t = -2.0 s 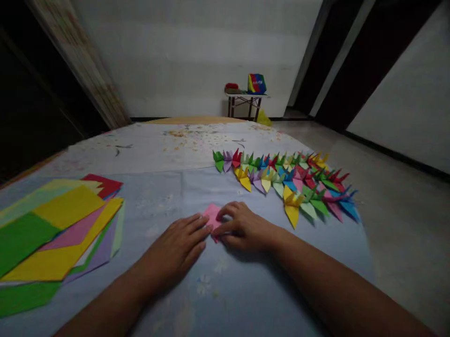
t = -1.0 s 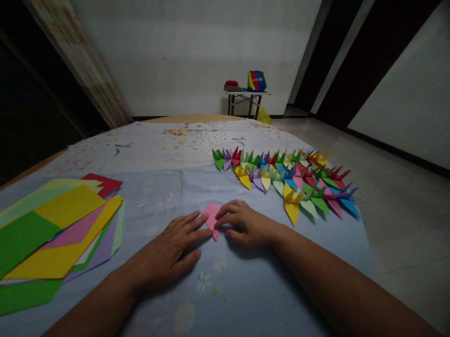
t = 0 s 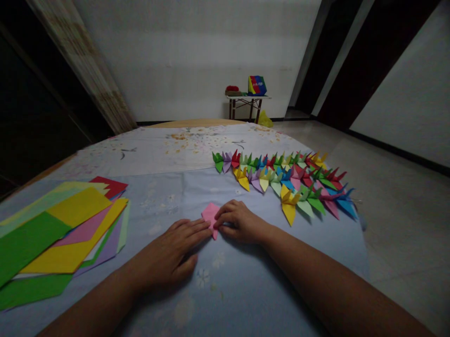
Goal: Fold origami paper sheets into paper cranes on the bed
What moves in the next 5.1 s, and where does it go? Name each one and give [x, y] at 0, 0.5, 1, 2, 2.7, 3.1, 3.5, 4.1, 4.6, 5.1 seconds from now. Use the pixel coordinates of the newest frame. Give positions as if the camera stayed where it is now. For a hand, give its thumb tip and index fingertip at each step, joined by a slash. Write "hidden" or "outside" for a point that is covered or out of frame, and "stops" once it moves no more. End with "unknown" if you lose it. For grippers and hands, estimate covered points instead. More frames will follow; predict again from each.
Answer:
left hand: [193, 257]/[214, 234] [189, 257]/[214, 238] [190, 254]/[215, 239] [192, 257]/[217, 238] [194, 259]/[218, 248] [195, 257]/[211, 230] [195, 256]/[214, 235] [195, 253]/[214, 235] [193, 250]/[209, 225] [195, 248]/[212, 225]

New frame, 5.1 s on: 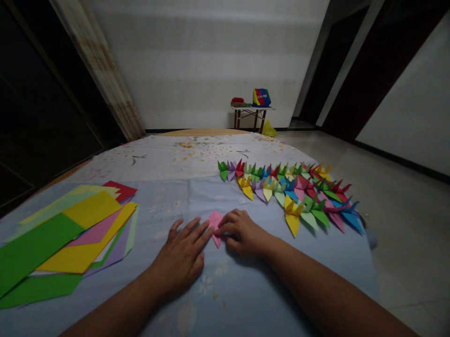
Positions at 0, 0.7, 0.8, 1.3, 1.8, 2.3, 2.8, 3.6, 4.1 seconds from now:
left hand: [199, 255]/[216, 232] [197, 258]/[218, 250] [197, 254]/[217, 249] [215, 239]/[213, 231] [218, 247]/[215, 227] [210, 233]/[210, 220] [212, 217]/[210, 216] [212, 215]/[211, 212] [211, 212]/[216, 215]
right hand: [228, 241]/[214, 237] [231, 239]/[218, 236] [231, 239]/[218, 236] [219, 240]/[218, 236] [223, 226]/[220, 215] [221, 232]/[221, 219] [214, 218]/[222, 213] [215, 214]/[216, 212] [216, 215]/[216, 215]

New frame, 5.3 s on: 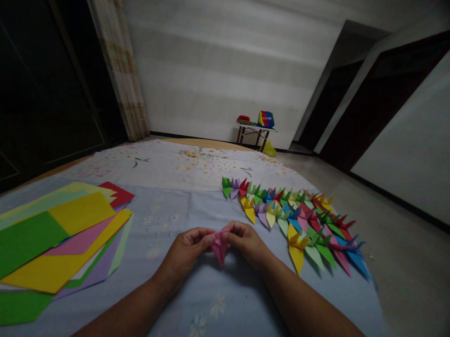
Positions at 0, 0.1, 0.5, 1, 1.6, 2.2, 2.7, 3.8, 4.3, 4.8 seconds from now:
pink origami paper: [219, 245] [219, 246] [216, 248] [216, 254] [218, 250] [214, 252] [216, 247] [216, 245] [212, 240] [215, 240]
left hand: [218, 235]/[220, 237] [217, 235]/[220, 238] [217, 235]/[216, 241] [217, 239]/[216, 245] [215, 234]/[216, 242] [218, 237]/[217, 242] [216, 231]/[224, 238] [220, 246]/[222, 229] [206, 234]/[213, 221] [211, 230]/[209, 222]
right hand: [224, 236]/[223, 238] [224, 235]/[224, 239] [220, 238]/[220, 240] [219, 237]/[222, 243] [225, 234]/[224, 241] [219, 236]/[220, 241] [224, 229]/[222, 237] [222, 230]/[221, 235] [224, 228]/[223, 231] [226, 228]/[222, 229]

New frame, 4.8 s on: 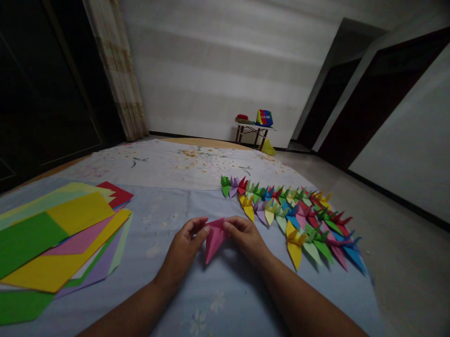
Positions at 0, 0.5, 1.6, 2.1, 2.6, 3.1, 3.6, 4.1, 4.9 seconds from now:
left hand: [210, 228]/[208, 220] [214, 234]/[213, 227] [206, 233]/[203, 224] [205, 230]/[209, 225] [205, 229]/[210, 224] [207, 231]/[209, 222] [206, 234]/[209, 225] [213, 229]/[216, 225] [215, 238]/[214, 223]
right hand: [225, 225]/[221, 227] [218, 230]/[220, 233] [227, 227]/[221, 229] [223, 249]/[216, 240] [216, 248]/[216, 241] [222, 241]/[217, 239] [222, 242]/[218, 241] [222, 245]/[224, 242] [228, 232]/[228, 232]

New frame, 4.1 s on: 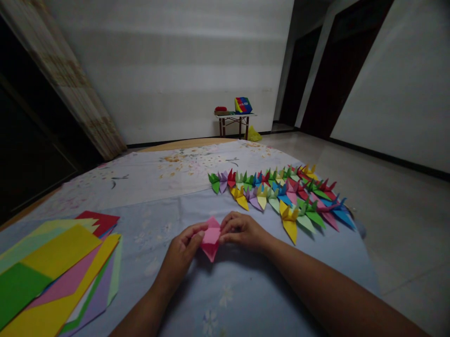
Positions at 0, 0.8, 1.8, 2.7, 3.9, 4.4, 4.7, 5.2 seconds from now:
pink origami paper: [211, 239] [213, 243] [214, 248] [205, 242] [209, 245] [206, 234] stops
left hand: [206, 231]/[209, 225] [210, 238]/[207, 223] [215, 236]/[214, 233] [209, 230]/[207, 230] [218, 245]/[215, 227] [207, 241]/[210, 220] [207, 242]/[210, 222] [209, 238]/[208, 223]
right hand: [218, 243]/[221, 240] [222, 230]/[222, 229] [218, 238]/[221, 241] [219, 234]/[217, 233] [223, 218]/[222, 216] [215, 227]/[210, 226] [216, 223]/[209, 224] [217, 217]/[210, 217]

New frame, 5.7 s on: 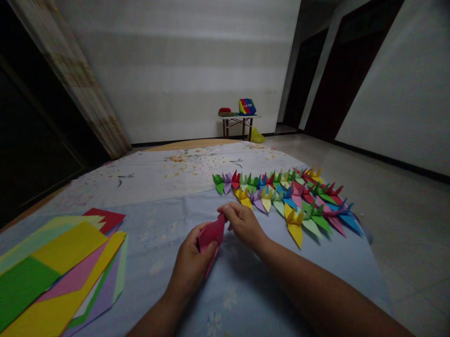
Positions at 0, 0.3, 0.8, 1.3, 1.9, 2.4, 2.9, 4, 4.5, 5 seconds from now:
pink origami paper: [212, 239] [211, 240] [215, 243] [215, 245] [217, 247] [221, 258] [219, 247] [216, 246] [217, 245] [217, 251]
left hand: [217, 240]/[214, 224] [219, 239]/[215, 224] [223, 245]/[220, 226] [225, 246]/[220, 227] [224, 249]/[220, 227] [227, 259]/[218, 229] [225, 263]/[227, 245] [211, 229]/[214, 231] [214, 230]/[217, 230] [214, 234]/[213, 236]
right hand: [224, 208]/[217, 214] [217, 226]/[213, 221] [218, 224]/[225, 225] [221, 225]/[224, 230] [221, 227]/[226, 230] [223, 236]/[225, 237] [223, 237]/[223, 240] [224, 224]/[224, 224] [224, 222]/[224, 223] [220, 229]/[222, 229]

